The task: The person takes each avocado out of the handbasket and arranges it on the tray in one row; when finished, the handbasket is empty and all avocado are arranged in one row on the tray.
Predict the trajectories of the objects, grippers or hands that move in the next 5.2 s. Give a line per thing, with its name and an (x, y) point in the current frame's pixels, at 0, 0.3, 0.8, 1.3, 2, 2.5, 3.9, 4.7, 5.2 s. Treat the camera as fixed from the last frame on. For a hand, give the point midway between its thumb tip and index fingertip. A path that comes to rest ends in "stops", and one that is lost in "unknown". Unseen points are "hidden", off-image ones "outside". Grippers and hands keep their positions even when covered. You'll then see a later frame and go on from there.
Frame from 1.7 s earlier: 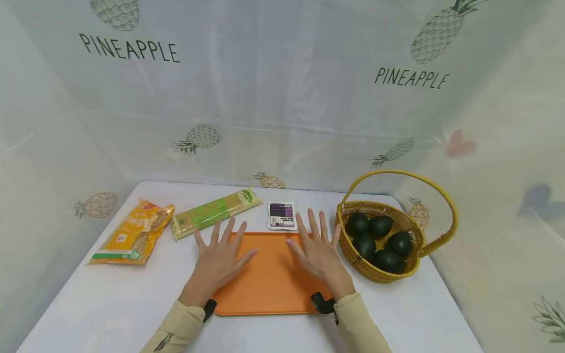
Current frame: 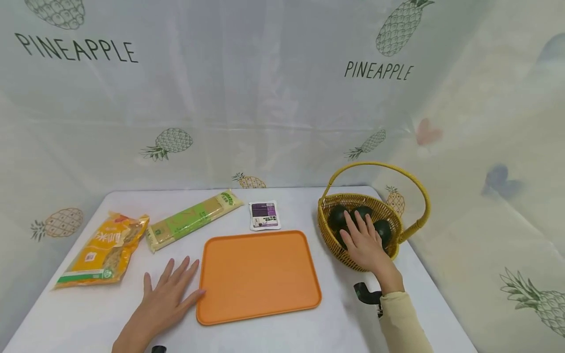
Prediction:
dark green avocado: (342, 238) (342, 238) (342, 238) (342, 238) (344, 235) (345, 236) (336, 218) (267, 239) (245, 247)
right hand: (346, 224) (353, 228) (353, 237) (349, 242) (347, 241) (349, 240) (341, 221) (270, 243) (247, 252)

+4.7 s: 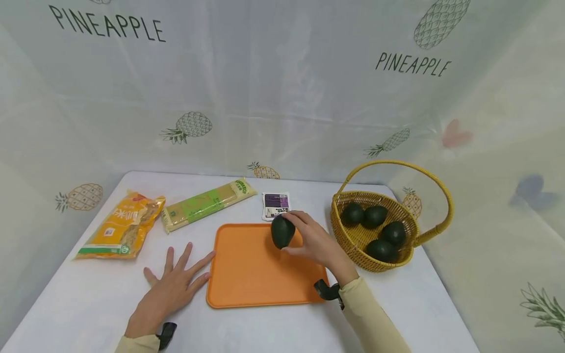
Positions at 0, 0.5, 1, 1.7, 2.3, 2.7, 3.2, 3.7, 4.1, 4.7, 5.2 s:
dark green avocado: (282, 231) (261, 238) (250, 240) (232, 246) (221, 253) (222, 253) stops
right hand: (283, 236) (260, 242) (250, 243) (231, 251) (219, 258) (219, 258) (220, 257) (223, 256) (252, 242) (267, 237) (286, 234)

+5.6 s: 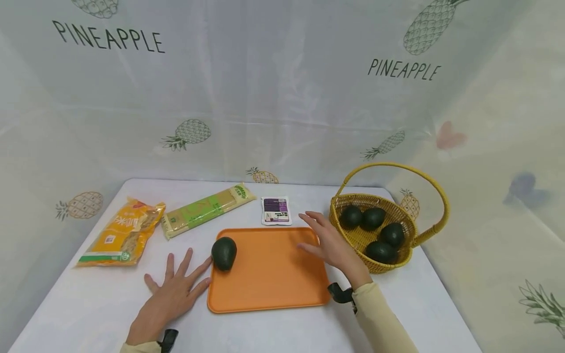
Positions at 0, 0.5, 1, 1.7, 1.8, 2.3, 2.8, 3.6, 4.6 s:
dark green avocado: (381, 252) (381, 252) (381, 252) (381, 252) (381, 252) (373, 247) (373, 244) (373, 242) (358, 226)
right hand: (300, 233) (322, 231) (346, 230) (379, 239) (381, 242) (380, 253) (376, 246) (372, 245) (356, 227)

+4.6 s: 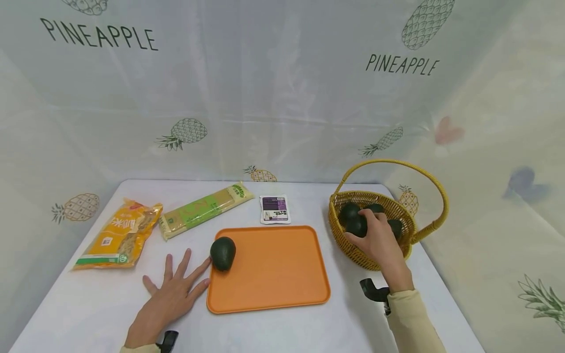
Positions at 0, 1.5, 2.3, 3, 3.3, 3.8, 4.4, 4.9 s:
dark green avocado: (357, 226) (337, 222) (314, 225) (301, 227) (292, 230) (279, 235) (265, 244) (254, 252)
right hand: (356, 225) (334, 221) (310, 227) (296, 229) (286, 233) (272, 239) (259, 247) (248, 257)

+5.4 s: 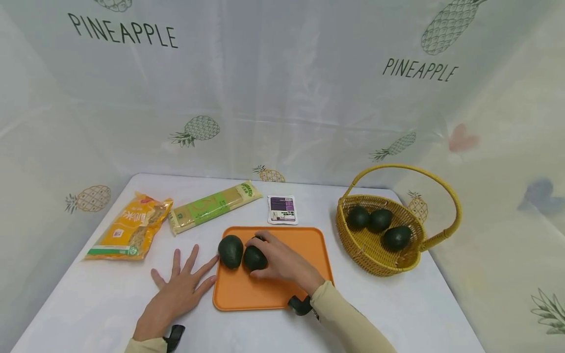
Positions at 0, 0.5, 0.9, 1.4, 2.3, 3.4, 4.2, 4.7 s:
right hand: (248, 263) (245, 261) (246, 260) (247, 260) (249, 262) (373, 225) (394, 239) (393, 237)

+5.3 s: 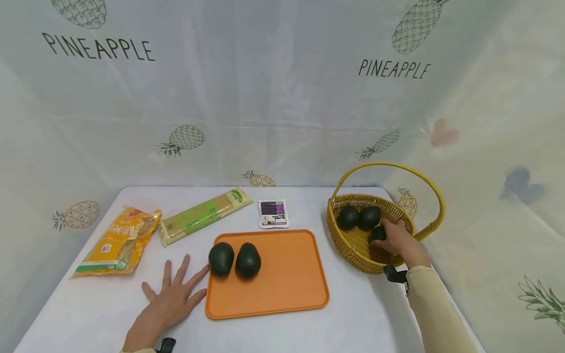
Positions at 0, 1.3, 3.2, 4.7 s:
dark green avocado: (379, 234) (356, 222) (314, 232) (276, 252)
right hand: (382, 234) (356, 223) (312, 235) (272, 256)

